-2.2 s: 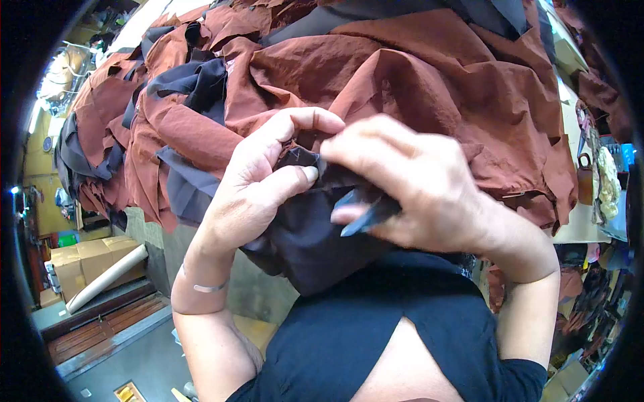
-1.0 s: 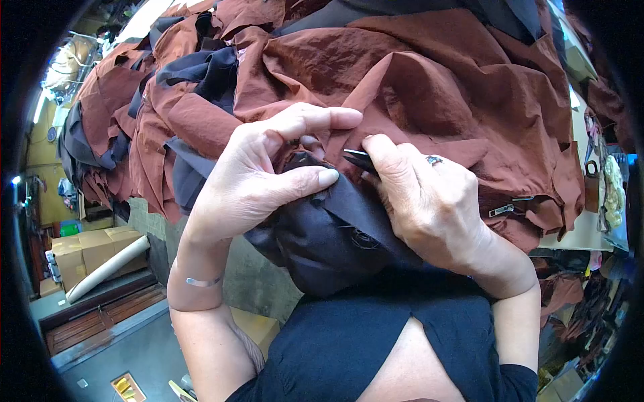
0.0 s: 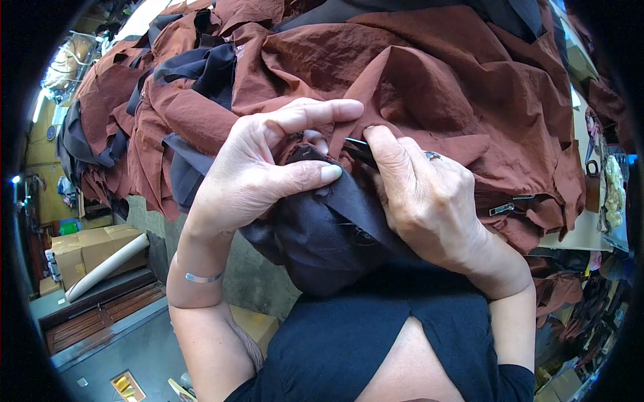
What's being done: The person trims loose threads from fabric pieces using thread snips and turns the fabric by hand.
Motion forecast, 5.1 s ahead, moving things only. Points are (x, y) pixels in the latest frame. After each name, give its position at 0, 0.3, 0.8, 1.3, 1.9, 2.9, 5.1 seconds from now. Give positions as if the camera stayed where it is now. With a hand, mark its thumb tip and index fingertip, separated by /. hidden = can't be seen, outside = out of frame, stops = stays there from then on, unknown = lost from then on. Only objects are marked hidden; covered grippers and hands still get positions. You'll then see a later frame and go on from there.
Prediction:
black thread snips: (360, 151) (359, 153) (360, 148) (357, 149) (347, 154) (397, 125) (606, 151)
rust zippered fabric piece with dark lining: (372, 126) (371, 126) (372, 122) (374, 122) (372, 123) (385, 163) (532, 116)
left hand: (346, 186)/(352, 110) (340, 181)/(348, 111) (338, 176)/(346, 108) (349, 180)/(353, 104) (348, 178)/(356, 107) (364, 172)/(345, 92) unknown
right hand: (384, 170)/(376, 130) (380, 170)/(368, 129) (378, 167)/(372, 127) (377, 166)/(368, 126) (375, 174)/(372, 133) (383, 140)/(354, 87) (590, 136)/(593, 121)

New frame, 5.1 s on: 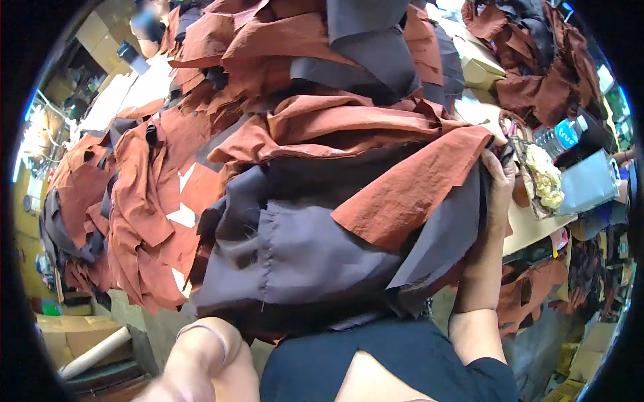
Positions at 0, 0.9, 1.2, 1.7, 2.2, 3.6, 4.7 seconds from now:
black thread snips: (506, 154) (500, 133) (500, 128) (469, 122) (467, 128) (457, 137) (438, 174)
rust zippered fabric piece with dark lining: (337, 211) (346, 213) (354, 227) (330, 153) (339, 166) (359, 166) (324, 169)
right hand: (484, 151)/(485, 134) (481, 133)/(475, 120) (478, 128)/(472, 126) (457, 126)/(450, 121) (444, 136)/(438, 118) (432, 140)/(433, 128) (416, 186)/(428, 162)

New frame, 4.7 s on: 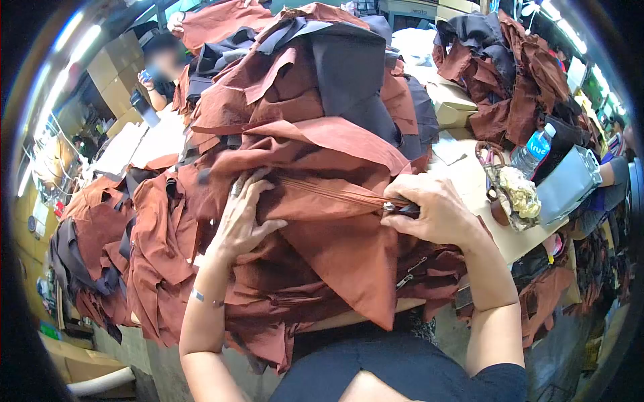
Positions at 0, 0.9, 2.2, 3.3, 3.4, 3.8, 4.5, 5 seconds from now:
black thread snips: (404, 209) (447, 188) hidden (485, 197) (462, 202) (386, 217) (392, 223) (387, 226)
rust zippered fabric piece with dark lining: (322, 216) (330, 229) (351, 188) (359, 214) (356, 217) (343, 225) (348, 215) (346, 218)
left hand: (280, 217)/(267, 182) (244, 274)/(224, 228) (279, 264)/(297, 239) (310, 289)/(333, 269) (317, 287)/(335, 268) (317, 293)/(332, 264) (332, 288)/(327, 259) (331, 295)/(328, 267)
right hand: (389, 221)/(396, 202) (447, 191)/(441, 168) (470, 203)/(458, 186) (470, 205)/(459, 183) (433, 197)/(419, 180) (389, 212)/(377, 199) (387, 214)/(371, 198) (382, 220)/(368, 202)

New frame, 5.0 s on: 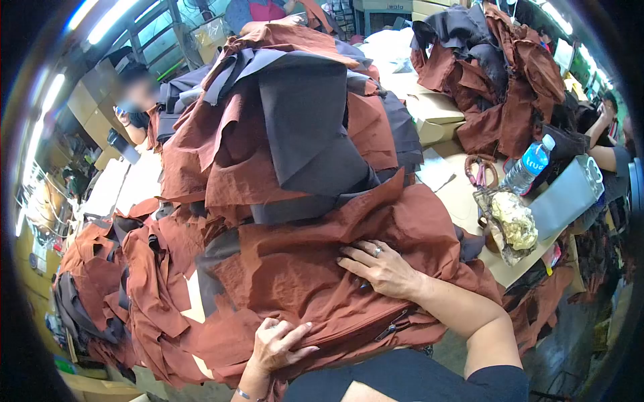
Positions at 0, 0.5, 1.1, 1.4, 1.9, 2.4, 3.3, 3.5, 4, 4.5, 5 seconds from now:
black thread snips: (365, 282) hidden hidden hidden (310, 260) stops
rust zippered fabric piece with dark lining: (322, 276) (312, 285) (322, 294) (322, 292) (323, 282) (324, 285) (320, 291) (319, 289) (319, 285) (315, 291) (315, 291)
left hand: (315, 349)/(309, 326) (314, 355)/(313, 340) (326, 356)/(337, 334) (317, 354)/(334, 338) (320, 323)/(316, 297) (290, 306)/(284, 310) (287, 313)/(286, 297) (319, 342)/(325, 322) (308, 325)/(301, 327) (266, 304)/(257, 309) (272, 309)/(266, 305)
right hand: (360, 275)/(343, 259) (321, 269)/(308, 256) (303, 273)/(283, 265) (301, 264)/(281, 259) (305, 251)/(287, 233) (308, 252)/(291, 237) (307, 254)/(292, 238) (309, 252)/(293, 239) (307, 254)/(293, 240) (307, 255)/(292, 240) (311, 252)/(292, 239)

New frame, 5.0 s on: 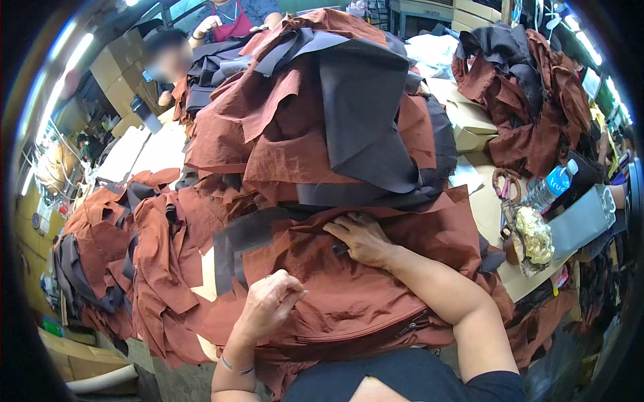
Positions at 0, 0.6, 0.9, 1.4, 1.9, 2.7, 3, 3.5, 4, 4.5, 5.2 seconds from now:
left hand: (302, 294)/(297, 289) (264, 262)/(261, 256) (165, 239)/(159, 233) (171, 259)/(160, 253) unknown

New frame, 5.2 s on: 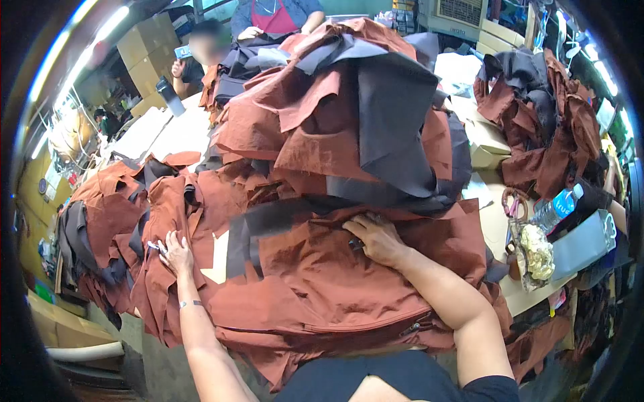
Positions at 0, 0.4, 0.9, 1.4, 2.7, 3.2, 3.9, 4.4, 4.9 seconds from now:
black thread snips: (355, 244) (358, 244) (358, 243) (353, 265) (403, 184) (397, 173) (340, 290) (374, 280) (350, 278)
rust zippered fabric piece with dark lining: (171, 241) (169, 237) (158, 223) (261, 249) (320, 246) (315, 263) (304, 269) stops
left hand: (183, 238)/(174, 230) (153, 227)/(137, 221) (112, 199)/(119, 194) (243, 220)/(244, 207) (240, 282)/(245, 263) (329, 298)/(332, 288) (332, 283)/(337, 278) (332, 289)/(341, 262) (333, 288)/(340, 256)
right hand: (360, 238)/(347, 224) (361, 238)/(345, 224) (364, 239)/(346, 223) (344, 269)/(323, 243) (353, 214)/(341, 193) (385, 189)/(376, 192) (360, 314)/(338, 304) (369, 290)/(359, 259) (366, 283)/(356, 266)

